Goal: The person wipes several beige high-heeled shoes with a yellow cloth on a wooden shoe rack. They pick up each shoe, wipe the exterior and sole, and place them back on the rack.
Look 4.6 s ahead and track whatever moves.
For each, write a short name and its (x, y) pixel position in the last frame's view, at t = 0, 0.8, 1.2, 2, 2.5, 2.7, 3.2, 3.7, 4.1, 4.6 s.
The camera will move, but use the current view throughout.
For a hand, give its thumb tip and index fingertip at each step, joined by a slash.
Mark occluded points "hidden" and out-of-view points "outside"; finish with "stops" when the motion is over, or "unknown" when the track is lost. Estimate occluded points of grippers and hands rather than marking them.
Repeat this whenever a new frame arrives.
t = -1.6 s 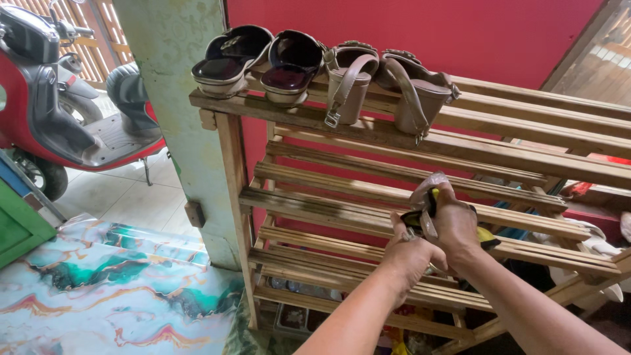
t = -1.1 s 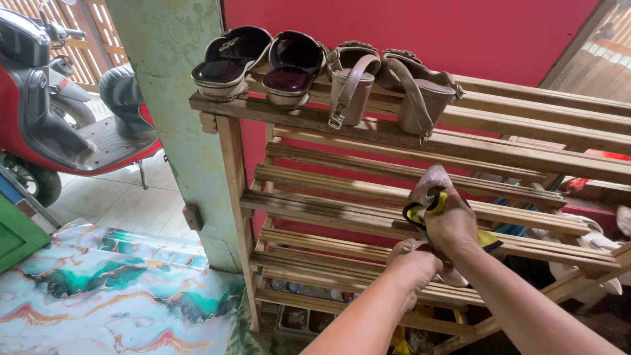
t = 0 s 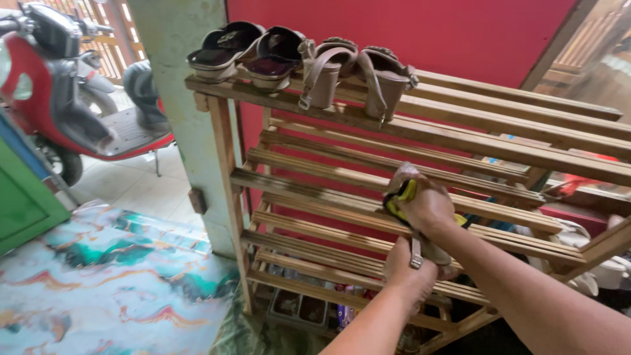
yellow and grey cloth: (402, 197) (415, 200) (410, 203) (398, 198) (440, 219) (425, 225) (428, 227) (424, 199) (414, 206) (415, 211)
beige pointed slingback heel: (414, 212) (425, 227) (417, 215) (413, 210) (420, 210) (417, 208) (419, 212) (422, 214) (417, 209) (416, 194)
left hand: (451, 269)/(424, 241) (451, 271)/(423, 248) (436, 267)/(411, 245) (449, 264)/(412, 223) (450, 258)/(412, 255) (454, 260)/(421, 246) (461, 269)/(412, 247) (459, 262)/(435, 251) (455, 262)/(437, 249) (435, 257)/(418, 248)
right hand: (394, 198)/(413, 193) (410, 197)/(424, 186) (400, 208)/(419, 181) (372, 211)/(399, 228) (430, 204)/(435, 202) (419, 204)/(425, 212) (387, 200)/(411, 191) (386, 175)/(401, 204) (379, 198)/(406, 211) (403, 222)/(423, 223)

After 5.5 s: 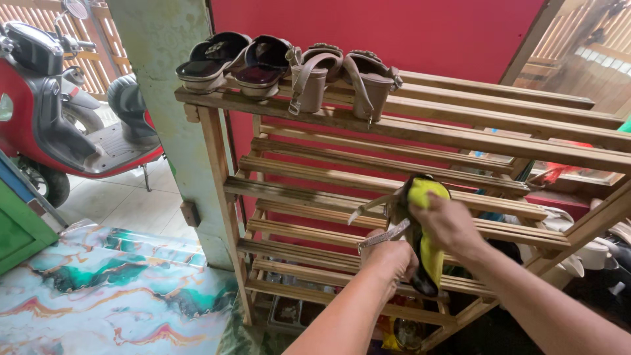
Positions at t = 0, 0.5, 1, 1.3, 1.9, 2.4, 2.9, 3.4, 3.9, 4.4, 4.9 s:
yellow and grey cloth: (427, 232) (432, 235) (435, 251) (448, 262) (493, 198) (559, 228) (437, 212) (428, 195) (438, 205) (446, 196) (413, 193)
beige pointed slingback heel: (400, 212) (411, 206) (419, 201) (423, 196) (423, 212) (430, 202) (427, 193) (411, 194) (411, 216) (419, 217) (403, 203)
left hand: (414, 263)/(410, 248) (418, 256)/(390, 223) (408, 234)/(389, 228) (410, 242)/(399, 233) (418, 248)/(401, 235) (415, 246)/(404, 229) (425, 254)/(409, 238) (437, 244)/(417, 243) (443, 281)/(414, 249) (457, 269)/(427, 242) (445, 264)/(420, 241)
right hand: (413, 210)/(422, 205) (428, 207)/(435, 212) (417, 215)/(435, 231) (426, 210)/(431, 225) (559, 189)/(541, 185) (576, 212)/(573, 200) (449, 182)/(420, 201) (385, 192)/(393, 209) (374, 190)/(379, 213) (377, 180)/(396, 202) (379, 191)/(397, 209)

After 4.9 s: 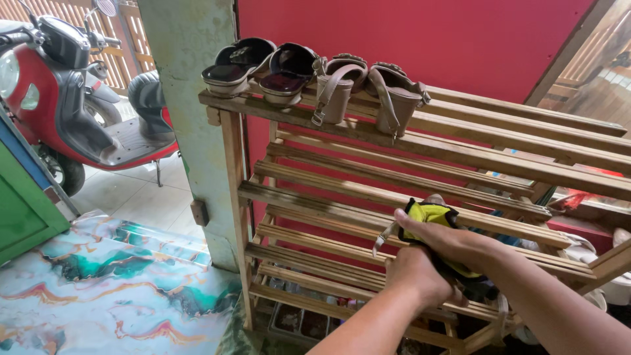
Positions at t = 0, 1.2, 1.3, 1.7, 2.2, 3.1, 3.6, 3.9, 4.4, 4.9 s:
yellow and grey cloth: (436, 222) (452, 222) (460, 221) (453, 231) (447, 221) (501, 246) (475, 240) (480, 290) (510, 337) outside
beige pointed slingback heel: (426, 232) (432, 226) (438, 227) (434, 232) (443, 234) (456, 236) (448, 230) (456, 237) (478, 247) (561, 317)
left hand: (466, 300)/(440, 272) (447, 295)/(438, 277) (458, 296)/(442, 272) (447, 295)/(445, 282) (455, 301)/(450, 280) (455, 307)/(431, 254) (470, 314)/(437, 259) (478, 321)/(442, 259) (492, 307)/(465, 275) outside/(512, 336)
right hand: (402, 216)/(417, 236) (429, 225)/(432, 253) (431, 210)/(422, 237) (432, 227)/(434, 258) (423, 224)/(425, 248) (514, 186)/(500, 204) (462, 226)/(445, 252) (468, 214)/(460, 254) (500, 264)/(480, 280) (537, 349)/(526, 341)

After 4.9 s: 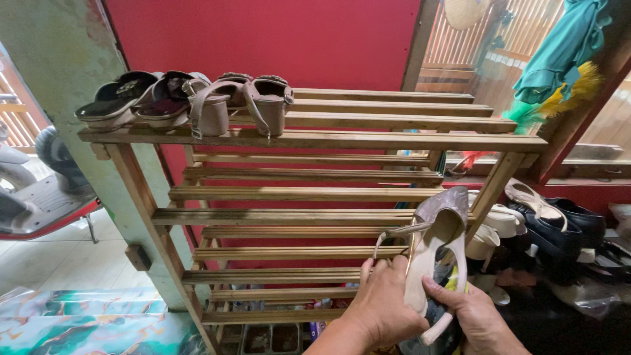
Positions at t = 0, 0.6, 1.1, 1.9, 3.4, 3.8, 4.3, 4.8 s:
yellow and grey cloth: (436, 320) (468, 268) (392, 157) (368, 156) (516, 264) (562, 236) (556, 229) (583, 288)
beige pointed slingback heel: (436, 247) (469, 148) (359, 69) (296, 89) hidden hidden hidden hidden
beige pointed slingback heel: (533, 201) (533, 201) (533, 201) (533, 201) (533, 201) (533, 201) (533, 201) (575, 200)
left hand: (420, 319)/(404, 273) (457, 259)/(449, 213) (335, 138)/(326, 113) (318, 144)/(312, 136) (497, 246)/(494, 227) (546, 237)/(540, 235) (537, 242)/(531, 237) (562, 231)/(544, 241)
right hand: (428, 278)/(423, 276) (456, 228)/(465, 214) (395, 103)/(396, 109) (397, 94)/(371, 116) (502, 228)/(496, 231) (550, 206)/(556, 212) (550, 207)/(550, 212) (598, 258)/(598, 262)

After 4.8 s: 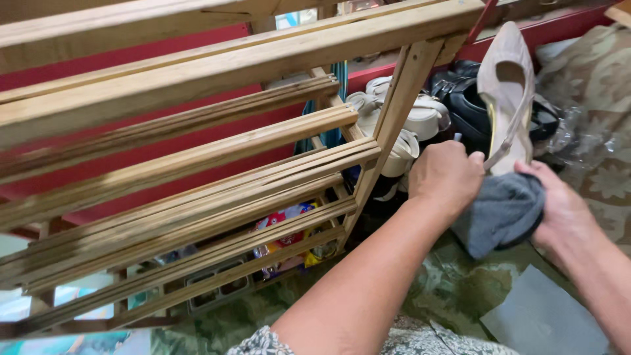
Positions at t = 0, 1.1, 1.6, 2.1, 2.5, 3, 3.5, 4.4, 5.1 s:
yellow and grey cloth: (501, 212) (226, 209) (207, 154) (190, 150) (215, 136) (220, 139) (204, 162) (214, 144) (203, 160)
beige pointed slingback heel: (507, 99) (228, 194) (226, 173) (211, 167) (212, 163) (215, 169) (221, 165) (209, 170) (193, 188)
left hand: (485, 153)/(463, 164) (208, 216)/(217, 215) (182, 166)/(186, 164) (180, 174)/(182, 168) (175, 166)/(182, 172) (175, 170)/(186, 169) (169, 169)/(181, 169) (156, 169)/(173, 178) (212, 247)/(198, 226)
right hand: (523, 161)/(522, 165) (239, 247)/(219, 205) (118, 147)/(158, 189) (87, 157)/(139, 171) (150, 160)/(188, 163) (178, 190)/(182, 155) (134, 188)/(159, 149) (129, 144)/(173, 145) (134, 166)/(178, 169)

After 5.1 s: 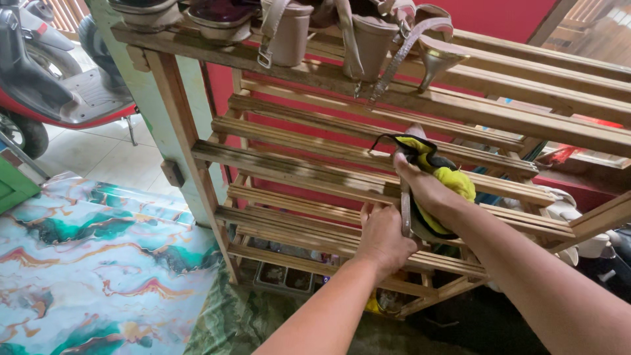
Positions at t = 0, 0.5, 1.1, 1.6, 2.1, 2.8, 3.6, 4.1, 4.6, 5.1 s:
yellow and grey cloth: (442, 177) (441, 170) (506, 179) (462, 210) (453, 236) (428, 209) (450, 240) (436, 225) (431, 204) (415, 188)
beige pointed slingback heel: (419, 192) (413, 187) (421, 181) (432, 180) (449, 160) (427, 157) (425, 155) (408, 160) (424, 147) (415, 140)
left hand: (423, 242)/(414, 221) (441, 237)/(417, 206) (407, 224)/(400, 209) (402, 209)/(407, 204) (417, 217)/(419, 214) (399, 222)/(398, 201) (440, 225)/(427, 219) (425, 211)/(410, 210) (452, 239)/(418, 198) (430, 240)/(411, 209)
right hand: (401, 159)/(401, 174) (388, 127)/(388, 143) (561, 156)/(538, 148) (438, 197)/(434, 193) (440, 168)/(438, 169) (410, 183)/(419, 165) (423, 145)/(407, 178) (404, 158)/(399, 178) (382, 148)/(387, 177) (387, 128)/(379, 160)

